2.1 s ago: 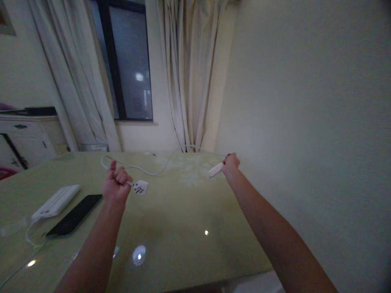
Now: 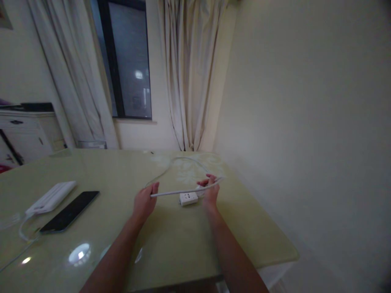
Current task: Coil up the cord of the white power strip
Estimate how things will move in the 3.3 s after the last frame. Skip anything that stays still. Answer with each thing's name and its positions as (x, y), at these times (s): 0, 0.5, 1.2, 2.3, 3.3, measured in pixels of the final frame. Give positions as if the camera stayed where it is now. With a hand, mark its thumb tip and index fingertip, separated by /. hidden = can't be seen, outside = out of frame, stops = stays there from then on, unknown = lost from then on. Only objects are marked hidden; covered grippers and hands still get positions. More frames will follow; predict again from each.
left hand: (158, 185)/(158, 193) (180, 202)/(182, 195) (177, 200)/(183, 190) (179, 196)/(179, 197) (174, 194)/(169, 186)
right hand: (212, 175)/(206, 176) (178, 188)/(177, 195) (175, 194)/(176, 194) (187, 182)/(181, 188) (190, 183)/(188, 185)

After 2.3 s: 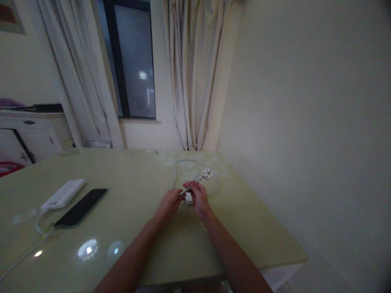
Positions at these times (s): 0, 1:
left hand: (184, 195)/(184, 196) (179, 192)/(174, 185)

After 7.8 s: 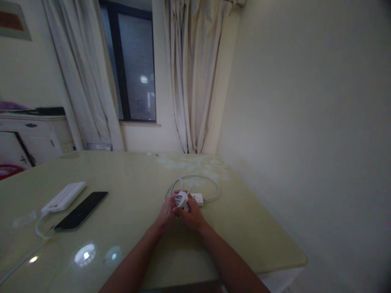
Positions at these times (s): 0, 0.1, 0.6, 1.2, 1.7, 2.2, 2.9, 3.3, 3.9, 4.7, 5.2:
white power strip with cord: (195, 199) (196, 199) (190, 196) (190, 199) (187, 197) (191, 198) (189, 198) (190, 198) (191, 198) (196, 200) (191, 201)
left hand: (175, 196)/(186, 200) (174, 195)/(186, 199) (184, 200)/(187, 203) (183, 196)/(184, 198) (174, 196)/(180, 199) (188, 203)/(183, 195) (186, 202)/(186, 195) (180, 195)/(180, 197) (187, 196)/(188, 198) (170, 186)/(175, 197) (181, 194)/(184, 191)
right hand: (173, 207)/(173, 200) (174, 204)/(174, 204) (186, 191)/(183, 193) (201, 181)/(195, 184) (187, 194)/(185, 184) (197, 192)/(194, 190) (196, 184)/(195, 195) (196, 183)/(195, 194) (203, 183)/(199, 193) (185, 191)/(183, 201) (193, 189)/(193, 191)

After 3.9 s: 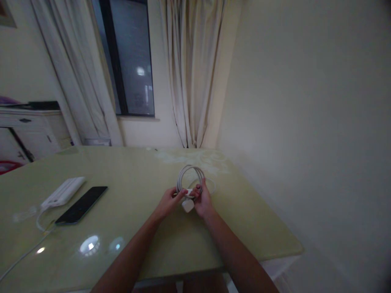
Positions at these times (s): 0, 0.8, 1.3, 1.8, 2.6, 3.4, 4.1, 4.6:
white power strip with cord: (191, 192) (196, 194) (191, 195) (193, 189) (199, 182) stops
left hand: (187, 191)/(188, 193) (169, 181)/(174, 192) (181, 189)/(183, 185) (189, 199)/(190, 188) (160, 179)/(162, 190) (181, 189)/(180, 188) (179, 193)/(179, 198) (190, 200)/(187, 197)
right hand: (203, 177)/(199, 188) (185, 185)/(183, 195) (193, 183)/(192, 186) (184, 187)/(185, 191) (193, 181)/(191, 187) (190, 183)/(195, 191) (173, 208)/(178, 191) (194, 185)/(195, 190)

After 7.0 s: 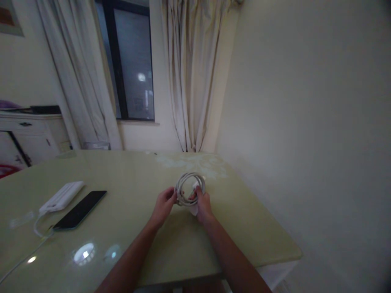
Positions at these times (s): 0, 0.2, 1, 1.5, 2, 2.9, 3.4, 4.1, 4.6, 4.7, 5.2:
white power strip with cord: (195, 190) (194, 193) (187, 203) (186, 205) (190, 211) (190, 212) (192, 211) (217, 158) (207, 169) stops
left hand: (180, 191)/(182, 193) (174, 186)/(179, 187) (170, 185)/(174, 190) (161, 182)/(167, 189) (160, 183)/(165, 191) (174, 189)/(172, 193) (179, 191)/(178, 193) (182, 195)/(180, 193) (183, 196)/(181, 194) (183, 196)/(181, 194) (177, 200)/(180, 198)
right hand: (197, 184)/(194, 192) (194, 186)/(193, 190) (182, 191)/(182, 197) (182, 190)/(181, 198) (184, 193)/(183, 201) (183, 192)/(185, 193) (189, 186)/(188, 195) (215, 167)/(222, 168) (207, 174)/(212, 171) (197, 171)/(201, 172) (186, 190)/(186, 199)

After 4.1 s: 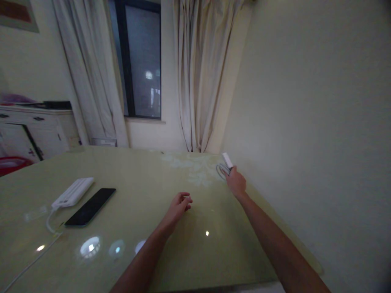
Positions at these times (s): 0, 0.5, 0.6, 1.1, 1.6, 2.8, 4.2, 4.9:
white power strip with cord: (227, 161) (216, 172) (218, 174) (218, 174) (218, 174) (218, 174) (212, 177) (191, 175)
left hand: (191, 198)/(188, 195) (192, 199)/(190, 197) (192, 199)/(190, 196) (185, 203)/(188, 201) (187, 202)/(190, 203) (184, 198)/(187, 195) (188, 201)/(191, 200) (173, 189)/(165, 181)
right hand: (224, 170)/(231, 171) (215, 176)/(221, 173) (205, 173)/(209, 174) (194, 193)/(194, 201) (191, 194)/(191, 203) (201, 185)/(206, 194) (218, 186)/(217, 182) (188, 190)/(185, 191)

